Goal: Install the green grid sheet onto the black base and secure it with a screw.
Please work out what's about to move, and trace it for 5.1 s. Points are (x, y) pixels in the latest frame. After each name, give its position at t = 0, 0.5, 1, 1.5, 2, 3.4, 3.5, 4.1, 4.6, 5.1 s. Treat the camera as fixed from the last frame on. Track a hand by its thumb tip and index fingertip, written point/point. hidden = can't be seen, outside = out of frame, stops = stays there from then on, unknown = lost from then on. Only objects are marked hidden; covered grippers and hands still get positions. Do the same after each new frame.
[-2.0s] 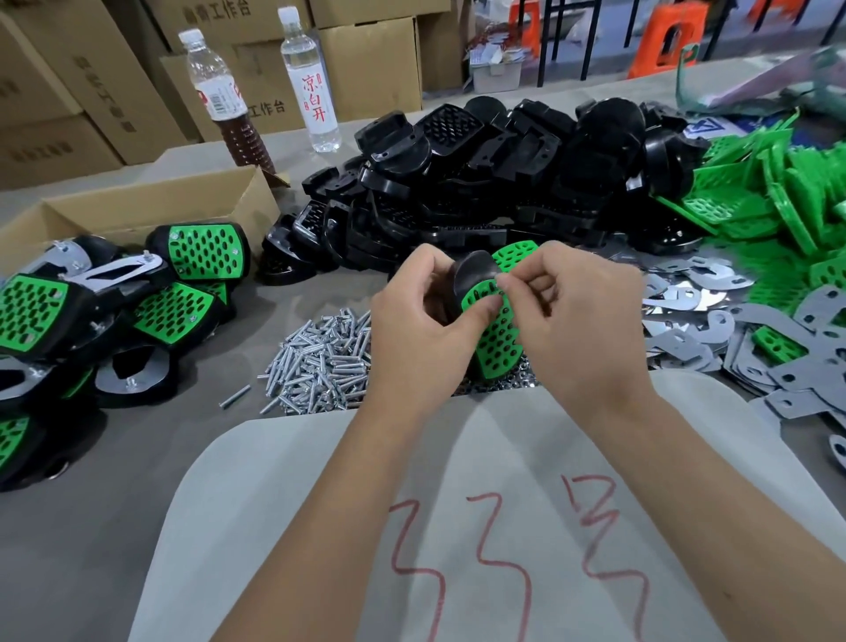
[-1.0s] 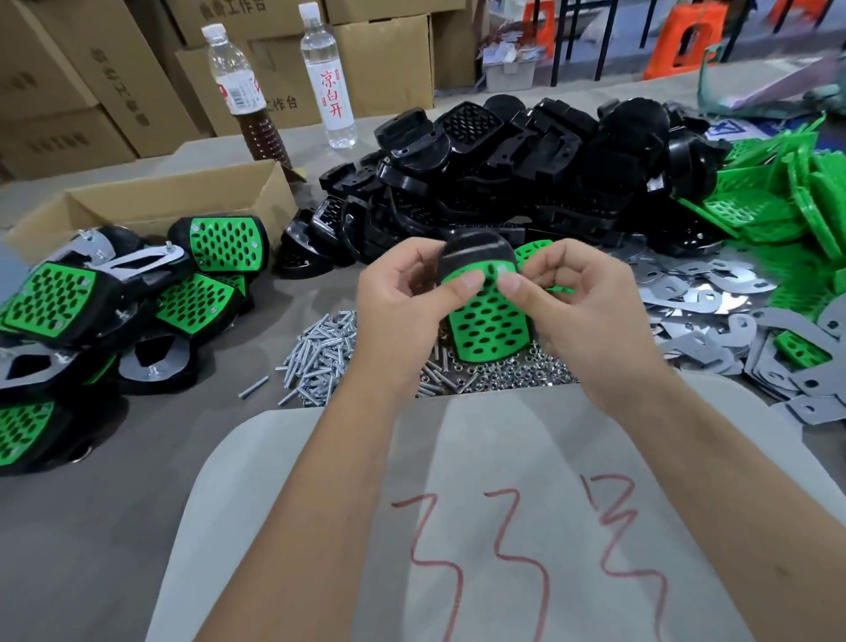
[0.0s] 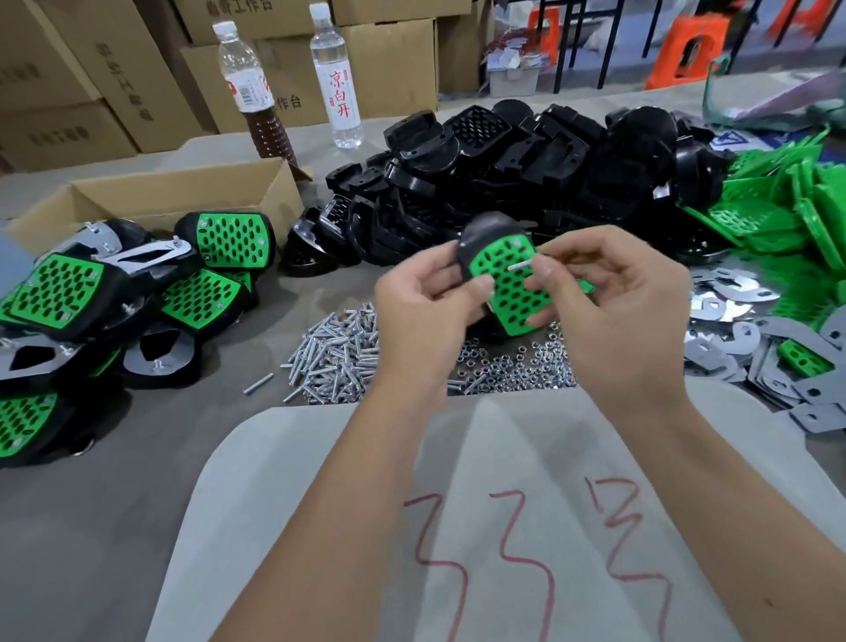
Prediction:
black base with green grid sheet: (504, 275) (526, 299) (523, 292) (376, 239) (428, 259) (468, 267) (470, 266) (486, 273) (489, 269) (482, 259)
silver screw: (521, 265) (519, 282) (512, 273) hidden hidden hidden hidden hidden hidden hidden
silver screw: hidden hidden hidden hidden (474, 321) (495, 298) (499, 305) (508, 305) hidden hidden
left hand: (483, 288)/(481, 249) (522, 310)/(515, 271) (514, 310)/(510, 260) (361, 265)/(342, 240) (395, 261)/(386, 247) (463, 287)/(441, 249) (465, 288)/(442, 246) (478, 290)/(459, 251) (474, 296)/(456, 255) (478, 284)/(452, 248)
right hand: (538, 262)/(540, 259) (538, 274)/(538, 284) (518, 281)/(513, 280) (415, 371)/(436, 365) (486, 313)/(496, 326) (516, 293)/(509, 301) (518, 295)/(512, 307) (509, 300)/(518, 311) (514, 306)/(525, 317) (520, 269)/(534, 270)

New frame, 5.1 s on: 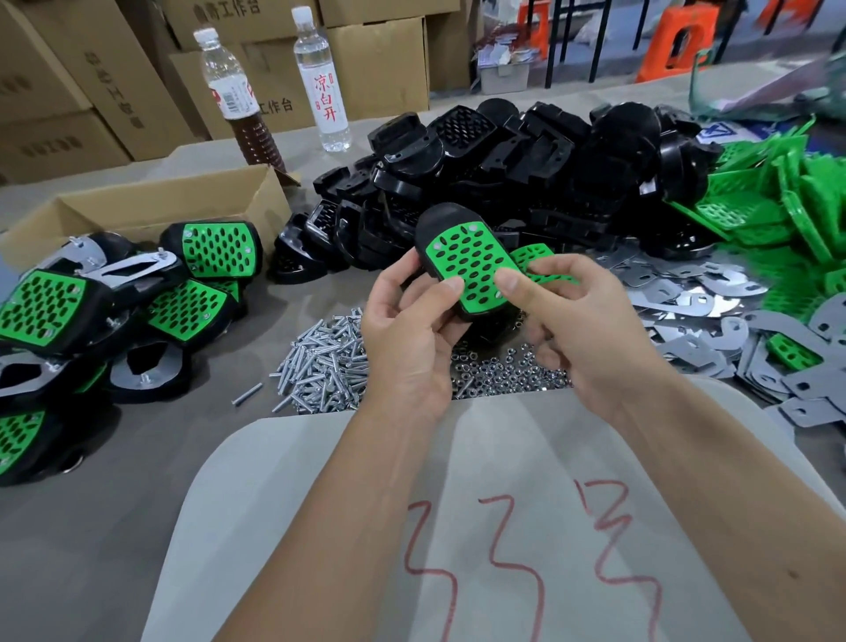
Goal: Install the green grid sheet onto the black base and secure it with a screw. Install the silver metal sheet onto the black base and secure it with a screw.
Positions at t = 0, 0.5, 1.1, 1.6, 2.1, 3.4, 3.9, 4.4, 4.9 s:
black base with green grid sheet: (467, 262) (478, 263) (484, 263) (450, 260) (598, 286) (490, 298) (477, 293) (475, 296) (494, 301)
curved silver metal sheet with wide end: hidden hidden hidden hidden hidden (507, 275) (496, 277) (492, 279) (519, 289)
left hand: (464, 287)/(437, 252) (474, 290)/(445, 256) (472, 295)/(450, 256) (488, 256)/(478, 265) (606, 288)/(620, 266) (491, 296)/(504, 273) (487, 298)/(495, 277) (484, 295)/(491, 278) (506, 299)/(513, 278)
right hand: (504, 272)/(520, 272) (517, 288)/(489, 287) (500, 307)/(495, 285) (504, 304)/(497, 281) (758, 282)/(760, 287) (551, 297)/(530, 301) (540, 311)/(523, 317) (557, 330)/(509, 299) (534, 284)/(531, 285)

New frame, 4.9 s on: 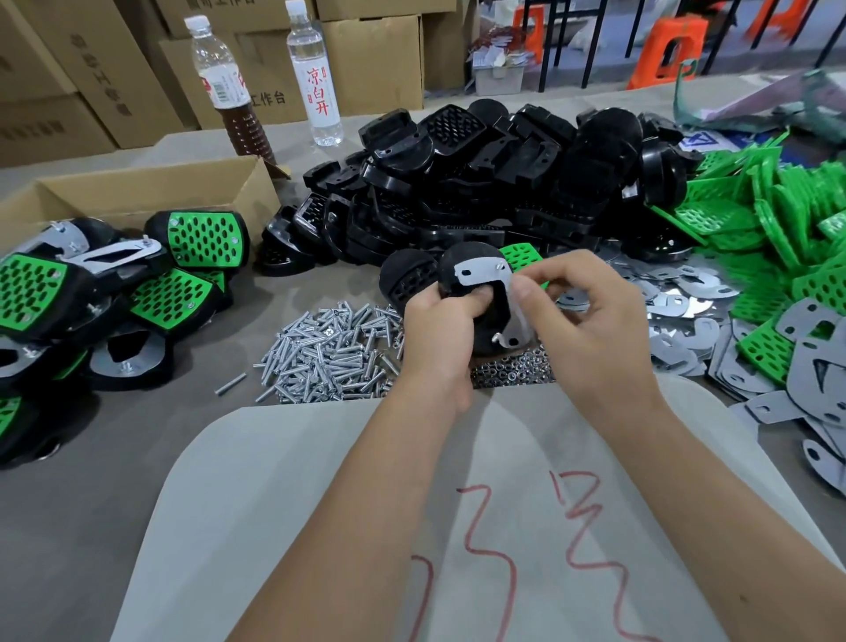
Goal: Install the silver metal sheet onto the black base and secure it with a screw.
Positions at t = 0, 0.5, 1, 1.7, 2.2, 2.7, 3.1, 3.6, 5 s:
black base with green grid sheet: (478, 297) (477, 288) (482, 286) (484, 291) (493, 302) (495, 297) (509, 293) (514, 299) (486, 295)
curved silver metal sheet with wide end: (502, 285) (502, 279) (514, 281) (503, 283) (513, 293) (517, 287) (530, 278) (535, 284) (507, 289)
left hand: (491, 295)/(498, 275) (489, 293)/(497, 271) (496, 289)/(505, 269) (501, 310)/(502, 278) (492, 355)/(516, 291) (496, 348)/(516, 294) (504, 313)/(526, 297) (507, 333)/(527, 304) (470, 296)/(485, 280)
right hand: (517, 281)/(514, 282) (498, 282)/(522, 310) (525, 279)/(542, 316) (504, 278)/(536, 323) (509, 283)/(533, 328) (514, 277)/(531, 325) (535, 266)/(546, 314) (537, 272)/(542, 320) (512, 291)/(514, 320)

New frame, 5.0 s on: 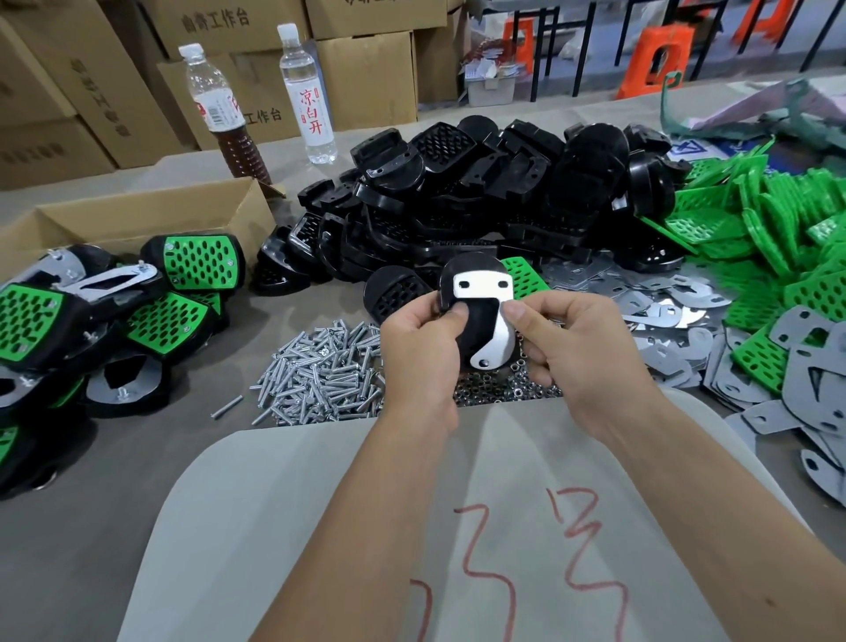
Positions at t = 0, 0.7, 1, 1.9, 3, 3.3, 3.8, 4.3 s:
black base with green grid sheet: (478, 311) (482, 313) (480, 308) (478, 312) (450, 299) (452, 305) (464, 294) (487, 279)
curved silver metal sheet with wide end: (500, 304) (502, 304) (504, 301) (500, 305) (473, 286) (474, 291) (487, 282) (514, 266)
left hand: (464, 312)/(477, 296) (466, 287)/(477, 306) (481, 307)/(479, 299) (484, 315)/(476, 300) (457, 281)/(440, 278) (458, 290)/(446, 284) (472, 276)/(459, 277) (501, 262)/(485, 270)
right hand: (505, 306)/(507, 335) (504, 308)/(510, 330) (508, 303)/(511, 329) (503, 311)/(505, 336) (477, 323)/(480, 352) (482, 323)/(496, 355) (491, 316)/(493, 347) (518, 298)/(519, 331)

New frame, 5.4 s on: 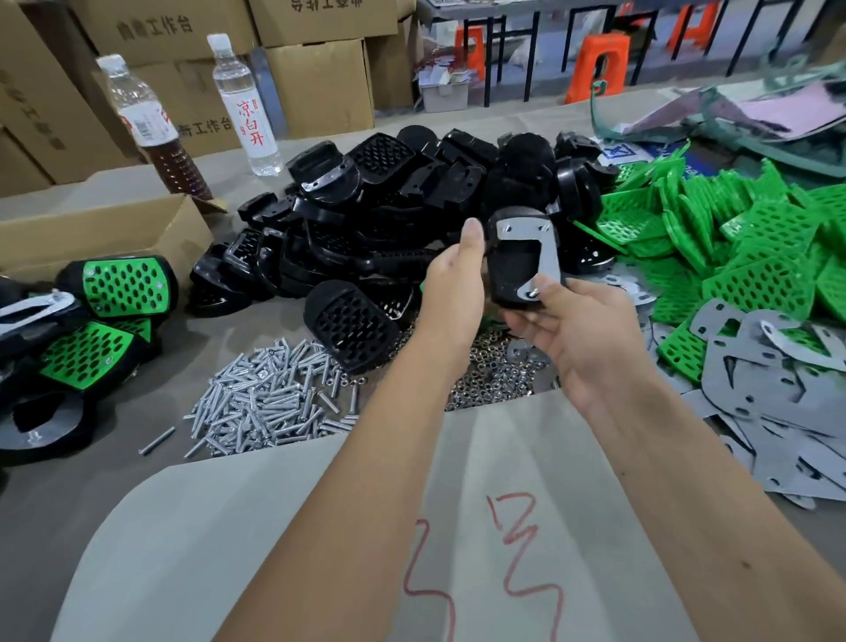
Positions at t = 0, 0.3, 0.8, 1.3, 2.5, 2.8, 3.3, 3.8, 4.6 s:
black base with green grid sheet: (522, 257) (594, 237) (578, 222) (471, 282) (424, 307) (421, 315) (419, 309) stops
curved silver metal sheet with wide end: (545, 244) (620, 224) (606, 211) (490, 269) (440, 294) (432, 301) (432, 296) stops
narrow curved silver metal sheet: hidden hidden (477, 252) (392, 264) (410, 337) stops
left hand: (474, 232)/(506, 263) (531, 323)/(535, 317) (461, 291)/(470, 294) (397, 308)/(392, 310) (399, 297)/(372, 298) (396, 295)/(365, 298) (390, 291)/(363, 299) (387, 290)/(371, 308) (392, 291)/(361, 301)
right hand: (534, 281)/(518, 290) (599, 264)/(584, 266) (578, 254)/(567, 258) (481, 309)/(472, 306) (445, 336)/(439, 330) (437, 344)/(431, 339) (444, 342)/(430, 327) (451, 343)/(429, 325) (449, 343)/(424, 323)

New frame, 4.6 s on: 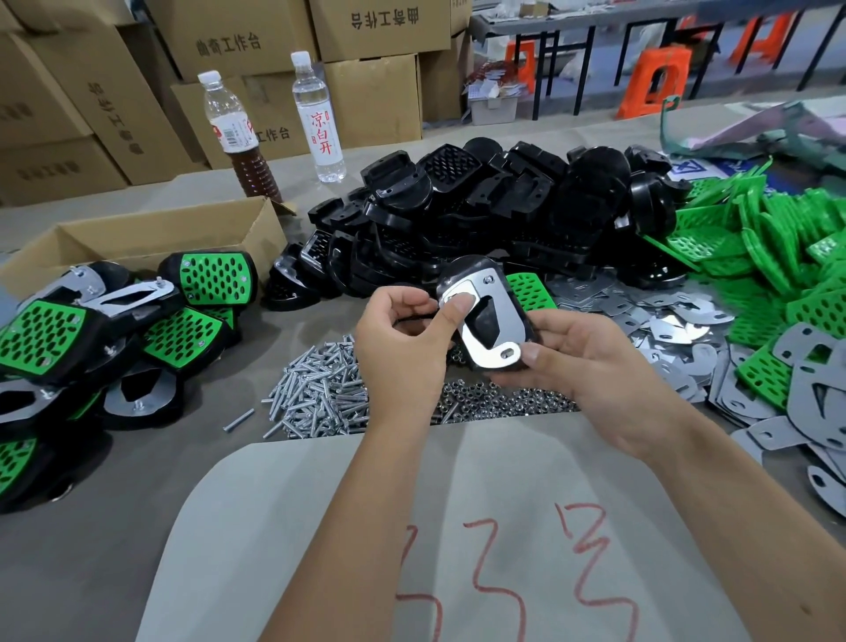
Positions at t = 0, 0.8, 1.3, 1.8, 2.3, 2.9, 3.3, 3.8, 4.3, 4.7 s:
black base with green grid sheet: (485, 312) (493, 296) (483, 307) (482, 309) (483, 303) (442, 280) (418, 289) (495, 340) stops
curved silver metal sheet with wide end: (502, 299) (514, 282) (505, 293) (503, 295) (506, 289) (468, 269) (440, 276) (519, 333) (523, 337) (524, 341)
narrow curved silver metal sheet: (471, 340) (474, 315) (478, 339) (479, 339) (479, 335) (444, 319) (423, 322) (481, 370) (487, 371) (486, 375)
left hand: (462, 295)/(430, 304) (488, 325)/(475, 308) (478, 312)/(468, 300) (482, 313)/(475, 307) (484, 308)/(466, 305) (441, 285)/(427, 277) (413, 288)/(398, 287) (495, 332)/(476, 332) (502, 334)/(473, 333) (502, 336)/(471, 336)
right hand: (516, 349)/(491, 329) (532, 333)/(501, 318) (515, 334)/(491, 324) (517, 331)/(498, 319) (515, 331)/(500, 316) (498, 346)/(502, 345) (463, 380)/(460, 380) (524, 306)/(527, 292) (520, 311)/(522, 298) (515, 314)/(524, 313)

